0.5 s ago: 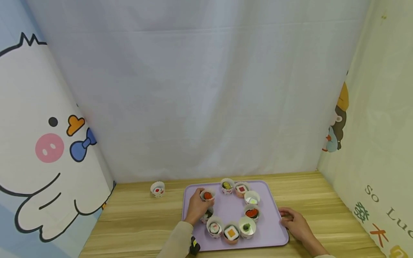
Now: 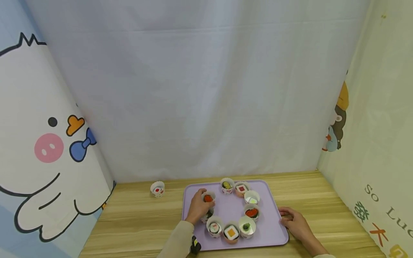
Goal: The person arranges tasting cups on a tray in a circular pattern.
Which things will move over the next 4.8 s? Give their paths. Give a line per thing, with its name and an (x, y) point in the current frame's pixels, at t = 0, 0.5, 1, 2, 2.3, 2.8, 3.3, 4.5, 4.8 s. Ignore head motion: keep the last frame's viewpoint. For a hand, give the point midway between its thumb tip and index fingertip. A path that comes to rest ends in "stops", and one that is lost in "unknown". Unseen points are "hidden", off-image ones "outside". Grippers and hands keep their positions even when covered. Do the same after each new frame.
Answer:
left hand: (208, 192) (208, 193) (206, 191) (191, 185) (184, 183) (171, 180) (162, 180) (157, 183) (157, 184)

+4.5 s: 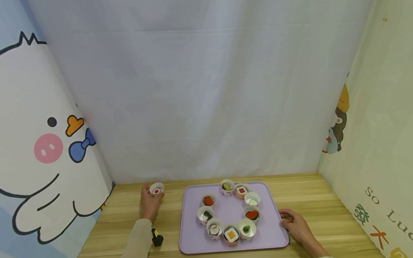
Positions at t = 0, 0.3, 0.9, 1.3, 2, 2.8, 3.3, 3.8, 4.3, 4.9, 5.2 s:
white paper cup with red-centered sushi roll: (157, 190) (157, 189) (157, 190) (158, 191) (167, 185) (189, 179) (203, 179) (210, 180) (215, 182) stops
left hand: (157, 184) (157, 185) (159, 187) (160, 187) (169, 181) (190, 176) (203, 176) (210, 177) (213, 179) stops

